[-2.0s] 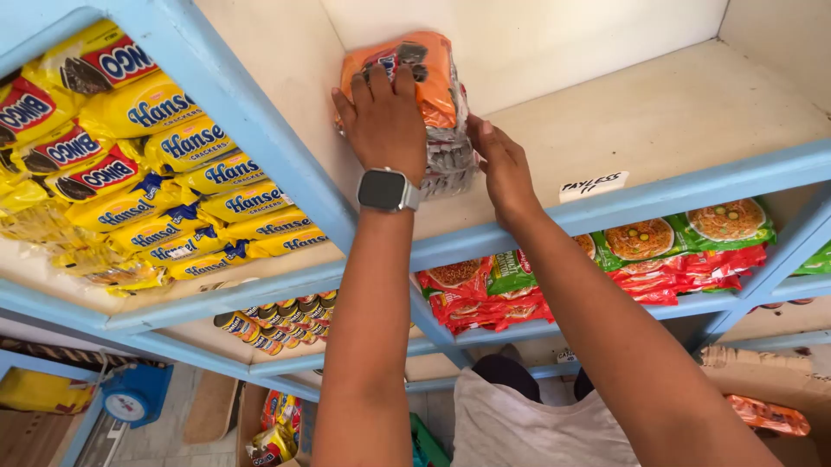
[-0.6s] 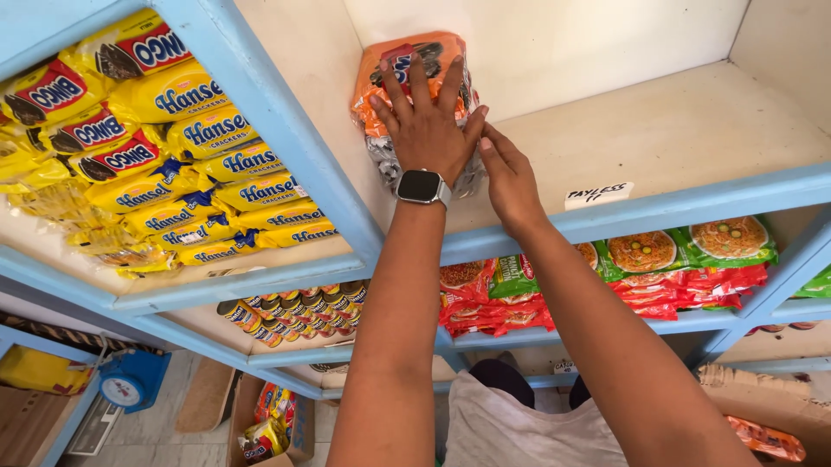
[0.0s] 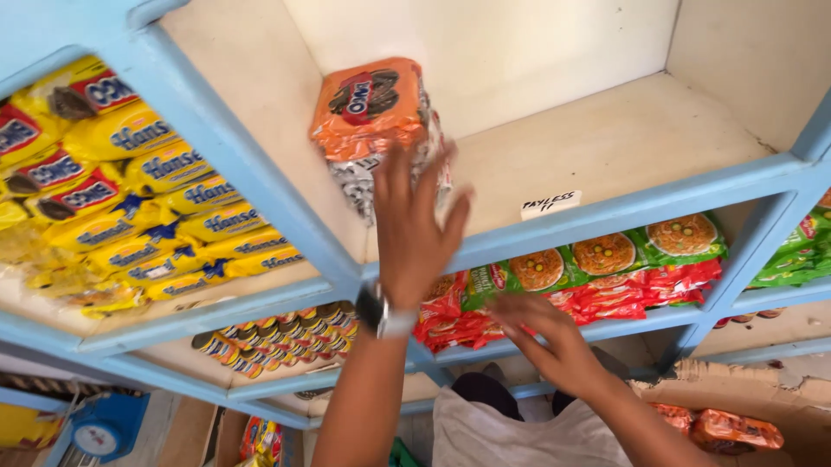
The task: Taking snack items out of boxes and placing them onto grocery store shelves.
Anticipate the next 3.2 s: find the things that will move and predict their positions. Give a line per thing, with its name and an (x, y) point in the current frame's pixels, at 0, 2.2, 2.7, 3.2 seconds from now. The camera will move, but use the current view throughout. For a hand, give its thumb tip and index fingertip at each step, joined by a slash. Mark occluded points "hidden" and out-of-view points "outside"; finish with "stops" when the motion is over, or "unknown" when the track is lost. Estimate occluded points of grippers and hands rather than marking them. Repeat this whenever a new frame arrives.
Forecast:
orange Bingo cookie pack: hidden (721, 356) (711, 358) (762, 342)
right hand: (507, 329)/(492, 312) (750, 366)/(754, 365) (736, 365)/(740, 367) (826, 375)/(823, 368)

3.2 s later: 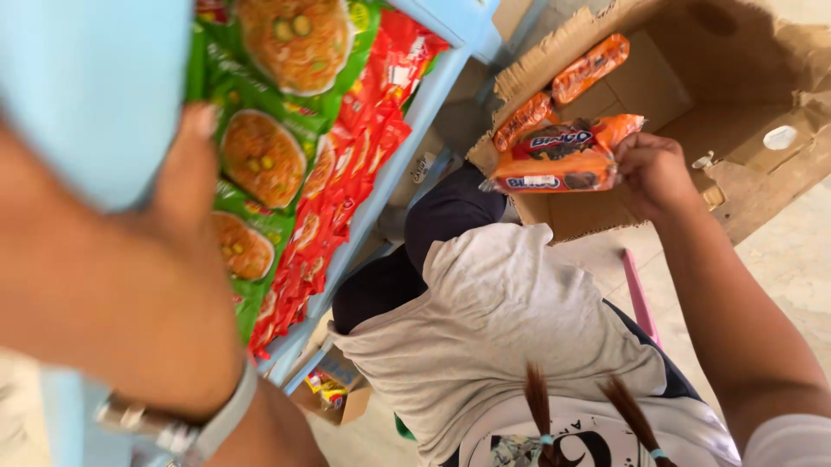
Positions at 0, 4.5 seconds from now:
orange Bingo cookie pack: (561, 156) outside
left hand: (209, 182)/(1, 121) outside

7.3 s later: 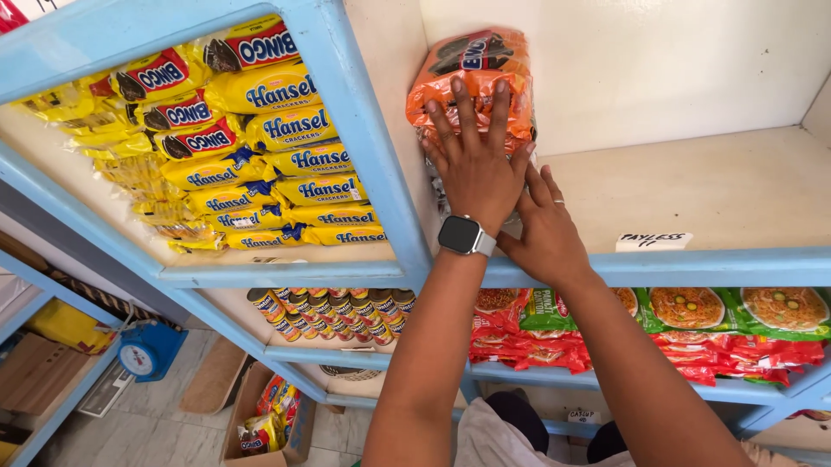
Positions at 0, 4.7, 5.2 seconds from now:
orange Bingo cookie pack: (473, 80) (585, 107) (585, 107)
left hand: (534, 145)/(503, 82) outside outside/(568, 440)
right hand: (496, 238)/(506, 175) outside unknown

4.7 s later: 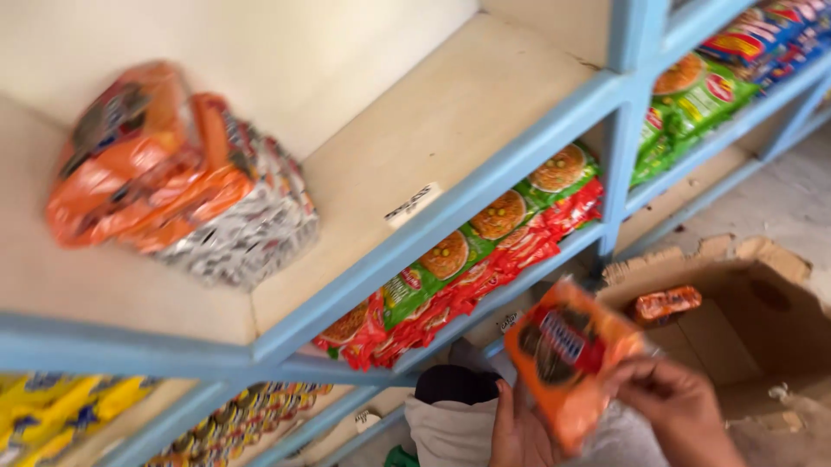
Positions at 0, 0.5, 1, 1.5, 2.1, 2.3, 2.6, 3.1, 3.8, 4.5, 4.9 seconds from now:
orange Bingo cookie pack: (571, 357) (493, 382) (481, 325) (298, 312) (164, 108) (173, 95) (171, 91) (176, 110) (170, 92) stops
left hand: (504, 382)/(532, 356) (468, 420)/(449, 383) (475, 406)/(461, 393) (310, 376)/(290, 384) (191, 130)/(165, 96) (195, 116)/(168, 82) (214, 131)/(129, 59) (241, 69)/(176, 46) (301, 103)/(251, 47) (513, 264)/(521, 240) (676, 340)/(688, 327)

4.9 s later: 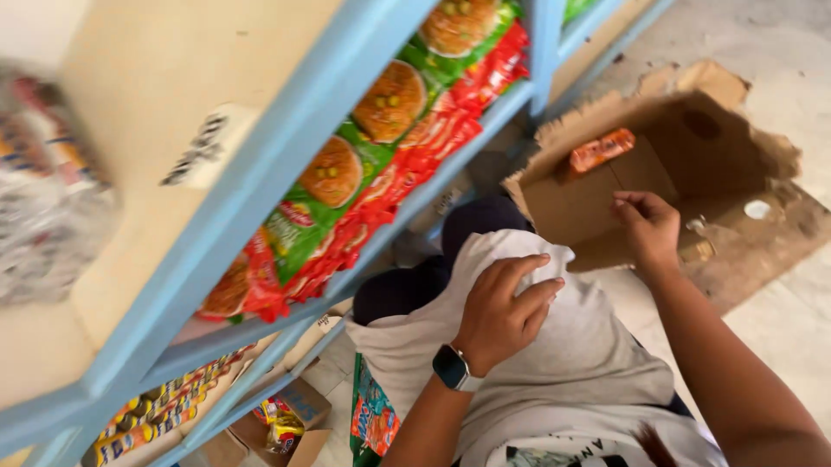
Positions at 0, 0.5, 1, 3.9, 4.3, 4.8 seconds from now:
orange Bingo cookie pack: (602, 149) (602, 149) (595, 145) (251, 160) outside outside
left hand: (545, 299)/(555, 285) (561, 226)/(563, 219) (561, 230)/(563, 221) (71, 445)/outside outside outside
right hand: (619, 203)/(615, 197) (570, 192)/(569, 189) (564, 172)/(561, 157) (219, 427)/(113, 318) outside outside

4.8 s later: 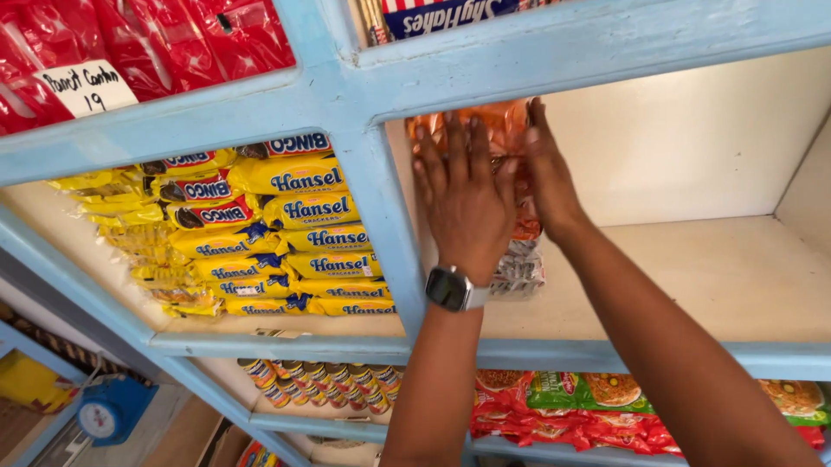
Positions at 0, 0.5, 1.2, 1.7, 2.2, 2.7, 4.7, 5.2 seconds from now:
orange Bingo cookie pack: (474, 130) (475, 124) (470, 130) (485, 126) (496, 116) hidden hidden hidden
green plastic basket of candy bags: hidden hidden hidden hidden (368, 463) hidden outside outside
left hand: (510, 160)/(474, 117) (532, 133)/(494, 85) (534, 173)/(486, 120) (549, 243)/(512, 198) (565, 300)/(531, 241) (536, 287)/(502, 239) outside outside
right hand: (525, 131)/(544, 96) (561, 84)/(532, 82) (603, 91)/(570, 91) (550, 96)/(511, 95) (630, 93)/(598, 86) (823, 461)/outside unknown

